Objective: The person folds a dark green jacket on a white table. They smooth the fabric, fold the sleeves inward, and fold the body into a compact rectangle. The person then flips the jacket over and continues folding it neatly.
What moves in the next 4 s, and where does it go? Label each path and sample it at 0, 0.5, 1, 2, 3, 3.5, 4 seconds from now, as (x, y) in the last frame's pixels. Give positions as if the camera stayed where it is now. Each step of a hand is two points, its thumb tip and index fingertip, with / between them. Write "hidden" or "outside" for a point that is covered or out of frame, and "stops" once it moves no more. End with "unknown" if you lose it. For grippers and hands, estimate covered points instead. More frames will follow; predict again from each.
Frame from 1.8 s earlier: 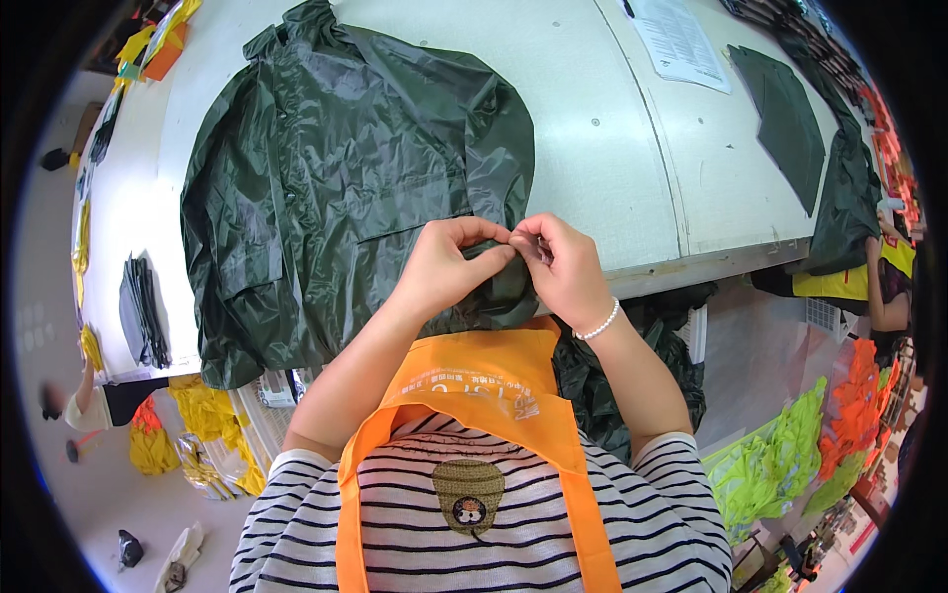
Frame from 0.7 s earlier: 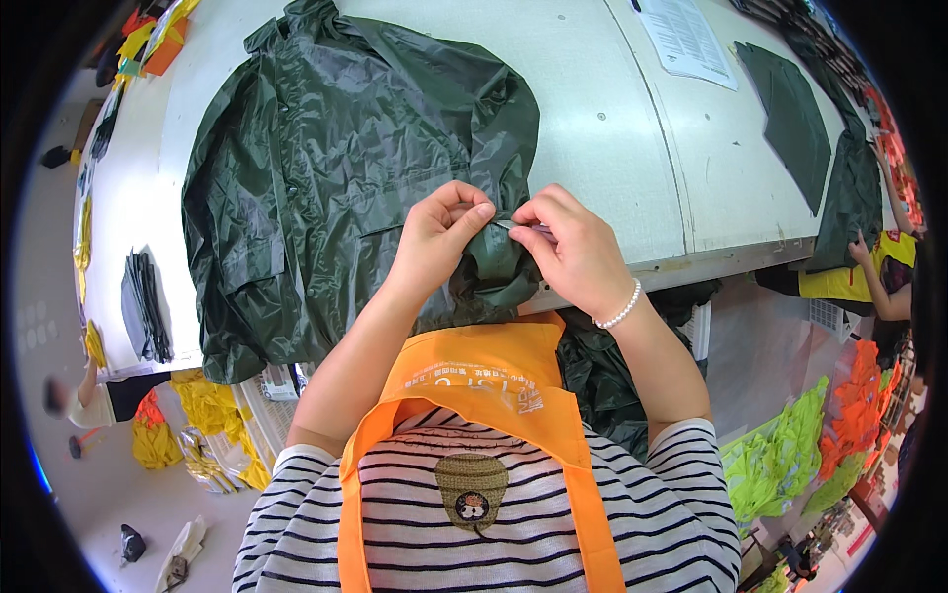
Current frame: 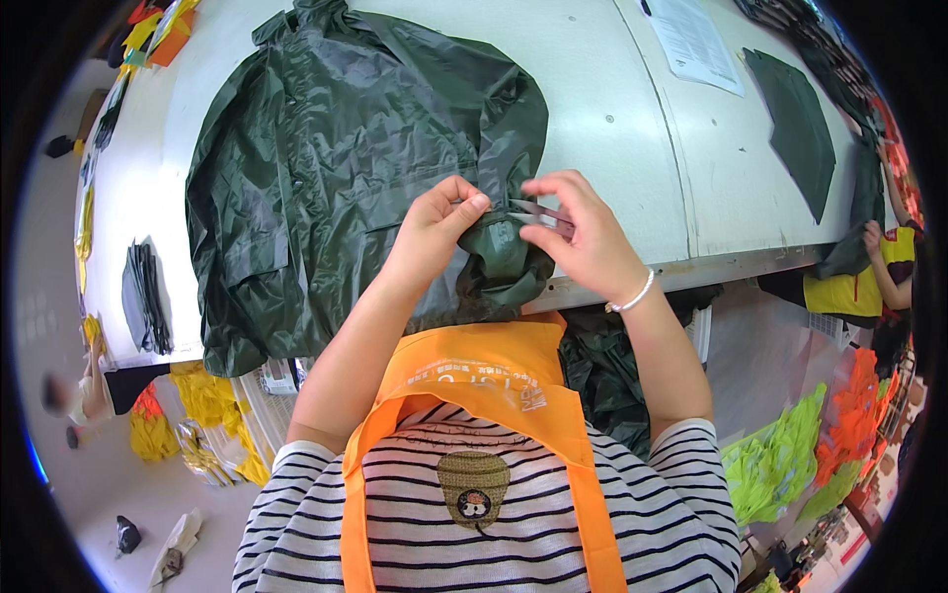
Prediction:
dark green rain jacket: (360, 212) (348, 211) (339, 220) (352, 226) (347, 230) (357, 230) (362, 233)
pink thread snips: (542, 212) hidden hidden (602, 266) (675, 252) (643, 259) (601, 269)
left hand: (482, 199)/(480, 206) (383, 336)/(363, 321) (502, 229)/(495, 202) (479, 213)/(482, 196) (455, 164)/(488, 130) (506, 217)/(518, 201) (536, 255)/(533, 246)
right hand: (523, 238)/(532, 213) (541, 204)/(565, 207) (564, 198)/(585, 210) (545, 279)/(580, 261) (609, 236)/(628, 244) (638, 271)/(654, 249) (582, 278)/(596, 264)

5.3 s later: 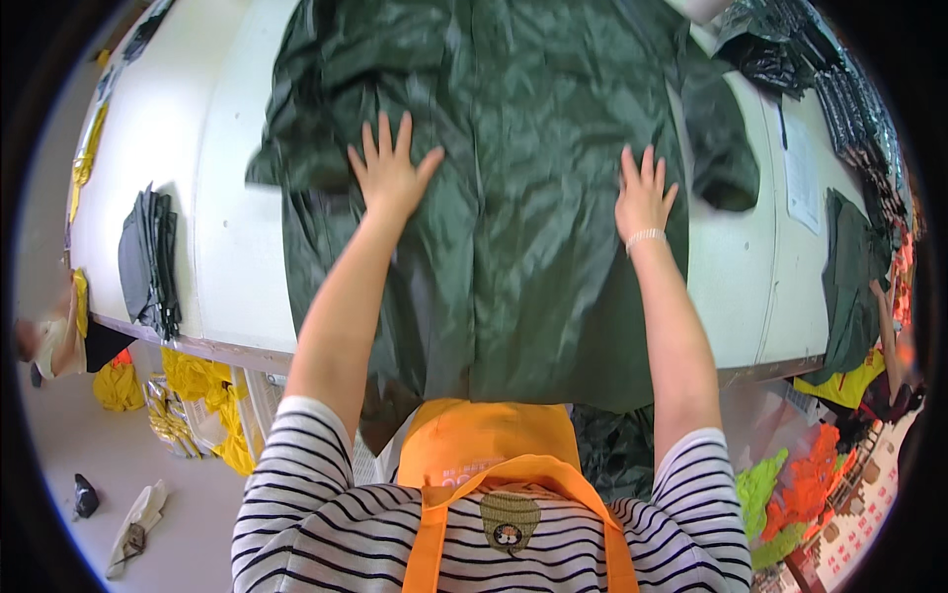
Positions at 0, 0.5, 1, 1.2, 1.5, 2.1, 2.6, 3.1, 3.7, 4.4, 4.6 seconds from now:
dark green rain jacket: (481, 163) (482, 199) (492, 227) (491, 220) (490, 214) (471, 226) (476, 183) (502, 206) (475, 268) (549, 308) outside
pink thread snips: hidden (581, 270) (585, 341) (563, 363) (522, 384) (502, 397) (568, 321) (698, 256) (772, 213) stops
left hand: (436, 159)/(404, 120) (473, 245)/(461, 195) (430, 370)/(432, 372) (456, 373)/(462, 376) (465, 374)/(466, 379) (468, 381)/(470, 386) (471, 385)/(467, 395) (491, 392)/(469, 395) (513, 409)/(500, 369) (574, 356)/(587, 335) outside
right hand: (623, 185)/(624, 154) (591, 269)/(585, 231) (569, 338)/(577, 319) (558, 362)/(565, 346) (516, 382)/(523, 366) (498, 386)/(505, 373) (548, 316)/(576, 278) (563, 437)/(566, 430) (763, 217)/(769, 212) (618, 300)/(601, 295) (599, 304)/(601, 254)

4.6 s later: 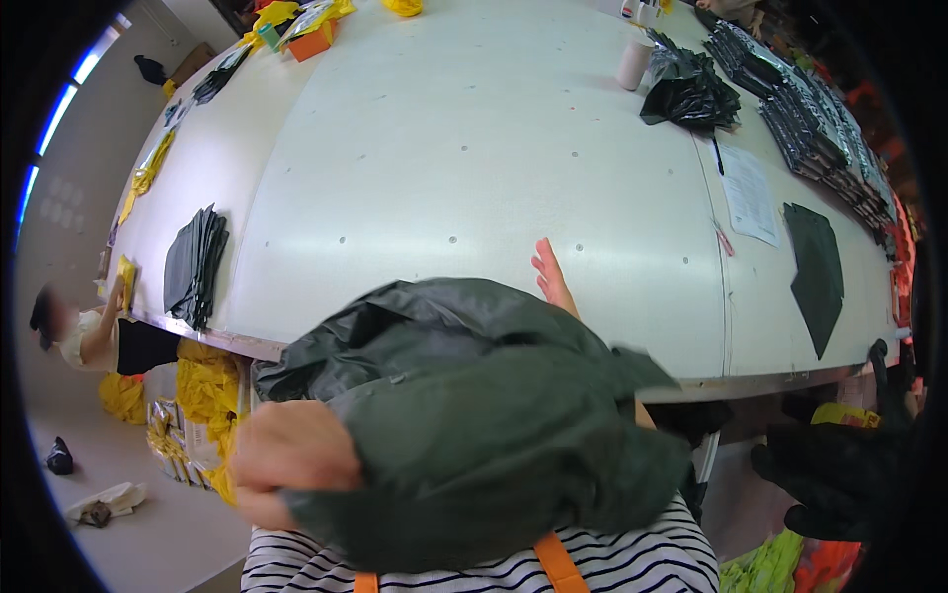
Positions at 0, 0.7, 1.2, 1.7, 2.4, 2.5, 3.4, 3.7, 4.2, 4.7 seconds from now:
dark green rain jacket: (467, 415) (687, 553) (289, 215) (348, 278) (353, 236) (348, 235) (429, 239) (440, 239) (513, 219) (517, 277)
left hand: (308, 498)/(337, 490) (357, 512)/(359, 492) (199, 362)/(203, 365) (321, 325)/(288, 305) (344, 319)/(310, 302) (308, 311)/(278, 296) (319, 297)/(297, 265) (357, 328)/(335, 288) (318, 357)/(292, 316) (297, 386)/(278, 325)
right hand: (527, 292)/(530, 258) (852, 516)/(864, 501) outside (492, 273)/(503, 244) (504, 109)/(508, 94) (420, 236)/(418, 205) (704, 262)/(688, 285) (662, 241)/(672, 247) (857, 209)/(839, 186) (707, 403)/(704, 407)

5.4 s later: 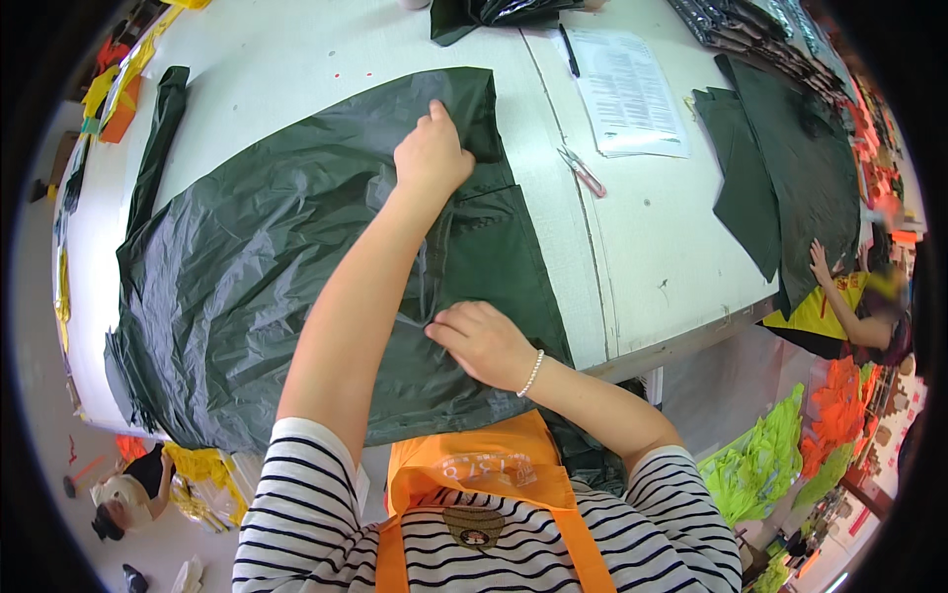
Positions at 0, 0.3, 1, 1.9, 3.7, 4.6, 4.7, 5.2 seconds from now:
dark green rain jacket: (326, 274) (359, 267) (410, 236) (388, 233) (341, 228) (312, 266) (299, 280) (262, 297)
pink thread snips: (582, 172) (582, 172) (582, 172) (554, 191) (627, 175) stops
left hand: (463, 143)/(434, 124) (343, 85)/(338, 72) (424, 114)/(419, 84) (505, 186)/(499, 186) outside/(485, 3) (245, 406)/(228, 408) (239, 423)/(224, 430) (189, 398)/(173, 402)
right hand: (454, 342)/(440, 328) (497, 154)/(515, 118) (542, 101)/(548, 97) (551, 198)/(556, 187) (513, 140)/(522, 136) (528, 28)/(545, 17) (490, 37)/(504, 9) (331, 298)/(321, 257)

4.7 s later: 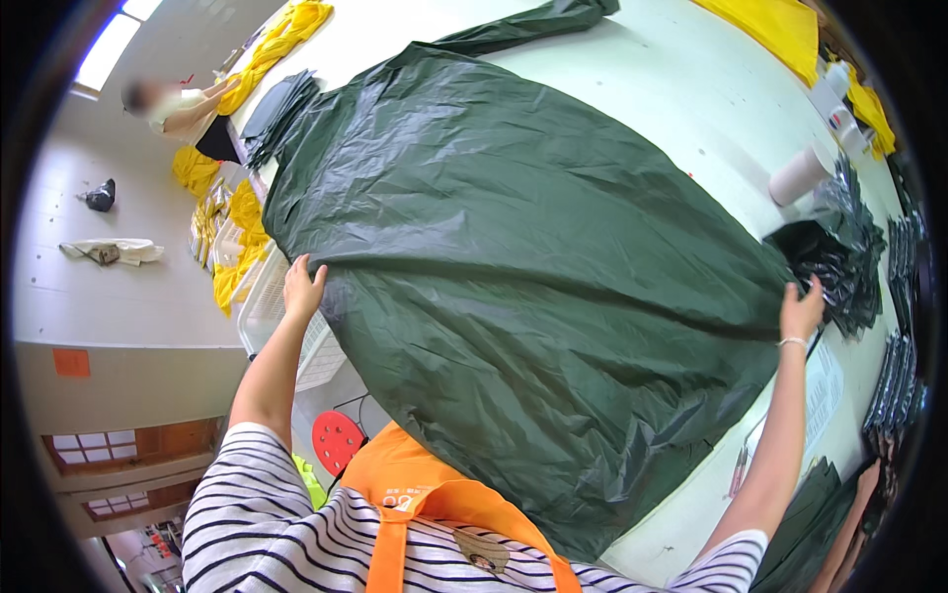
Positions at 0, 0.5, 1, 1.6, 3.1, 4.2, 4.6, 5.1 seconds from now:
dark green rain jacket: (511, 274) (458, 232) (466, 235) (487, 270) (350, 240) (388, 201) (377, 205) (362, 185)
left hand: (323, 272)/(305, 258) (305, 198)/(290, 183) (312, 145)/(312, 130) (301, 178)/(293, 167) (228, 185)/(240, 190) (278, 187)/(277, 173) (286, 185)/(284, 184) (273, 172)/(278, 154)
right hand: (785, 284)/(811, 278) (508, 308)/(540, 277) (547, 305)/(581, 290) (599, 570)/(600, 573) (646, 531)/(682, 542) (353, 357)/(372, 349) (317, 309)/(324, 320) (473, 261)/(498, 240)

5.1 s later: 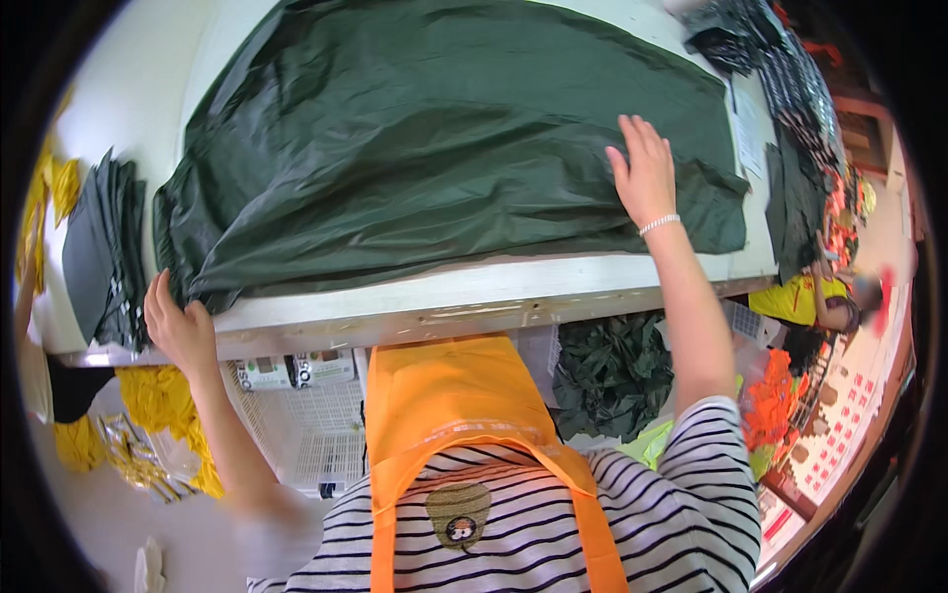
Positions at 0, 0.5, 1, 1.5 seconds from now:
dark green rain jacket: (444, 148) (539, 146) (541, 141) (509, 139)
left hand: (190, 297)/(175, 266) (381, 175)/(365, 131) stops
right hand: (619, 151)/(635, 122) (686, 190)/(677, 194) (645, 237)/(642, 234) (677, 222)/(692, 195)

